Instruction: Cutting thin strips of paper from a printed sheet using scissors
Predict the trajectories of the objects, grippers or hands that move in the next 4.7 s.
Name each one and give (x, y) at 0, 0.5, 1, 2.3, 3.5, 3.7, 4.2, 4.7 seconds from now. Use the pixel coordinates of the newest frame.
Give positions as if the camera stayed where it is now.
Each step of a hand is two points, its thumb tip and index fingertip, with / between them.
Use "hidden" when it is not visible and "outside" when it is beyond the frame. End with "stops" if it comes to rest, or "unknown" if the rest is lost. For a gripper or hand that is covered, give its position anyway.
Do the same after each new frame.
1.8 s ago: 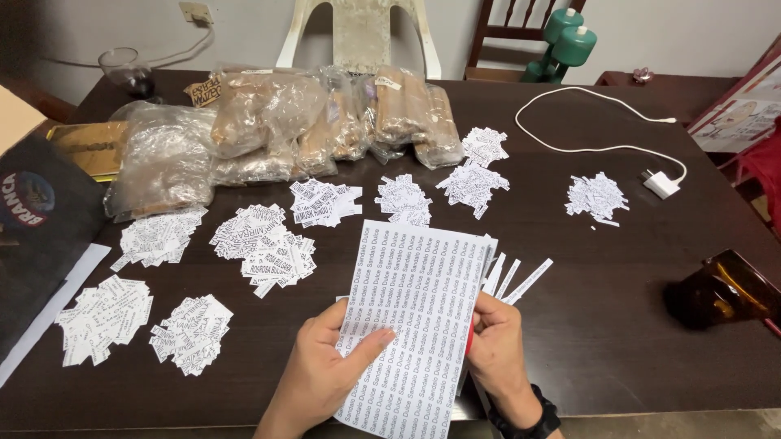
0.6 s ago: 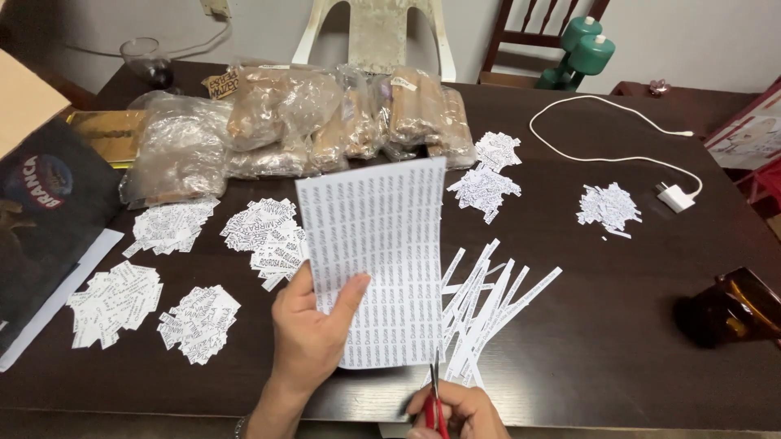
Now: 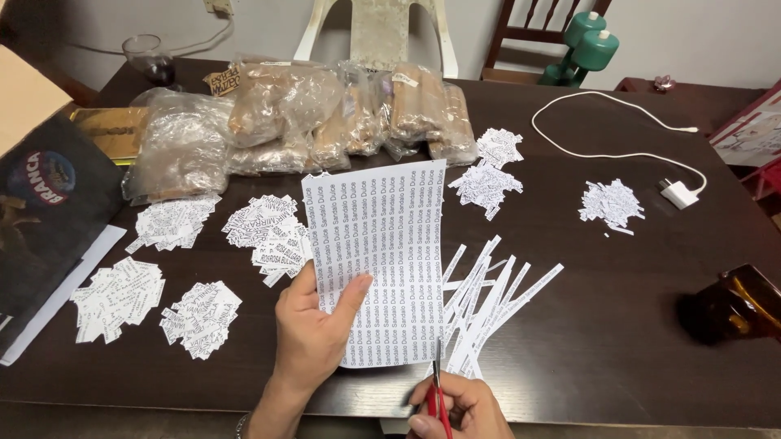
printed paper sheet: (382, 266) (382, 267) (391, 275) (405, 288) (423, 317) (421, 320) (421, 328) (418, 328)
red-handled scissors: (437, 390) (438, 390) (441, 384) (449, 391) (460, 389) (462, 384) (464, 376) (466, 363)
left hand: (366, 282)/(357, 253) (367, 282)/(356, 252) (375, 289)/(367, 258) (392, 295)/(394, 272) (403, 321)/(400, 296) (402, 324)/(401, 292) (403, 331)/(403, 300) (403, 334)/(403, 303)
right hand: (407, 422)/(410, 410) (404, 417)/(414, 418) (405, 404)/(415, 413) (410, 398)/(410, 368) (420, 389)/(421, 361) (426, 386)/(420, 354) (422, 381)/(423, 346) (428, 353)/(424, 331)

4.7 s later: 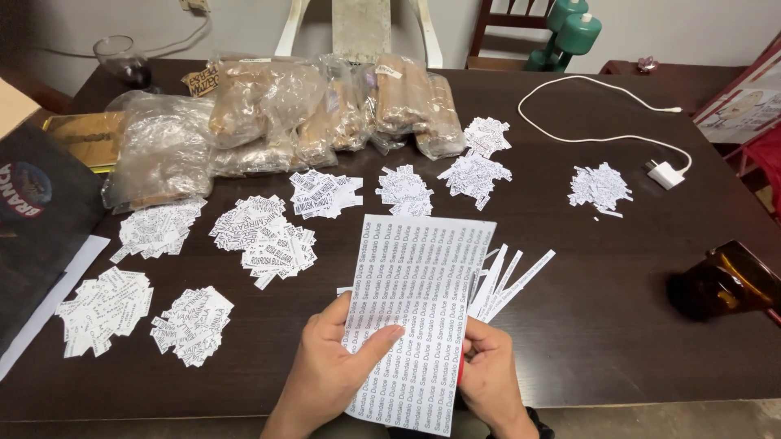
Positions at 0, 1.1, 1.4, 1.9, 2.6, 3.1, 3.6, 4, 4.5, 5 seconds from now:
printed paper sheet: (414, 322) (404, 328) (400, 315) (358, 255) (373, 245) (372, 247) (371, 247) (375, 250) (389, 257) (400, 263)
red-handled scissors: (464, 354) (463, 330) (458, 293) (544, 209) (437, 373) (438, 372) (436, 371) (437, 371) (442, 367) (447, 363)
left hand: (399, 329)/(397, 298) (394, 341)/(395, 307) (388, 323)/(387, 292) (355, 274)/(343, 244) (367, 264)/(352, 244) (367, 268)/(352, 244) (366, 268)/(353, 250) (371, 271)/(357, 244) (390, 287)/(373, 249) (397, 292)/(384, 264)
right hand: (425, 346)/(421, 324) (428, 324)/(426, 296) (431, 287)/(427, 291) (500, 210)/(525, 187) (410, 405)/(412, 392) (409, 403)/(413, 392) (405, 397)/(412, 393) (403, 394)/(411, 399) (408, 386)/(416, 394) (413, 379)/(419, 386)

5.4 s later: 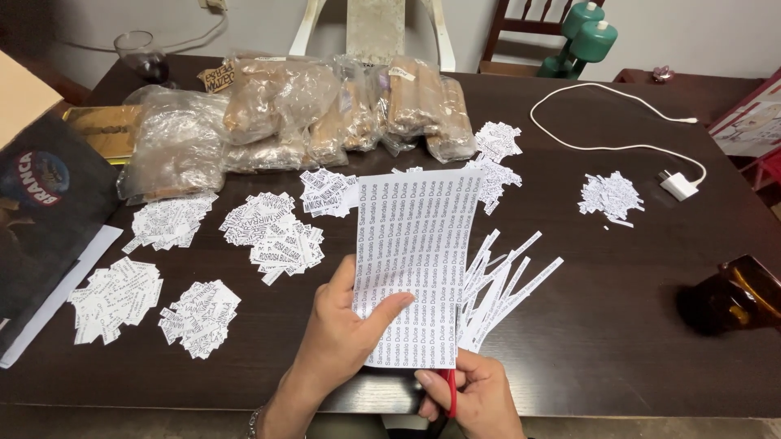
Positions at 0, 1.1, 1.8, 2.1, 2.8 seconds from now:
printed paper sheet: (412, 270) (415, 298) (416, 320) (416, 322) (409, 339)
red-handled scissors: (453, 368) (454, 369) (460, 366) (458, 366) (462, 349)
left hand: (408, 298)/(392, 276) (407, 321)/(399, 285) (406, 340)/(403, 294) (405, 344)/(400, 298) (404, 360)/(407, 313)
right hand: (421, 377)/(415, 372) (415, 370)/(408, 359) (421, 358)/(417, 347) (418, 355)/(420, 359) (424, 348)/(422, 337)

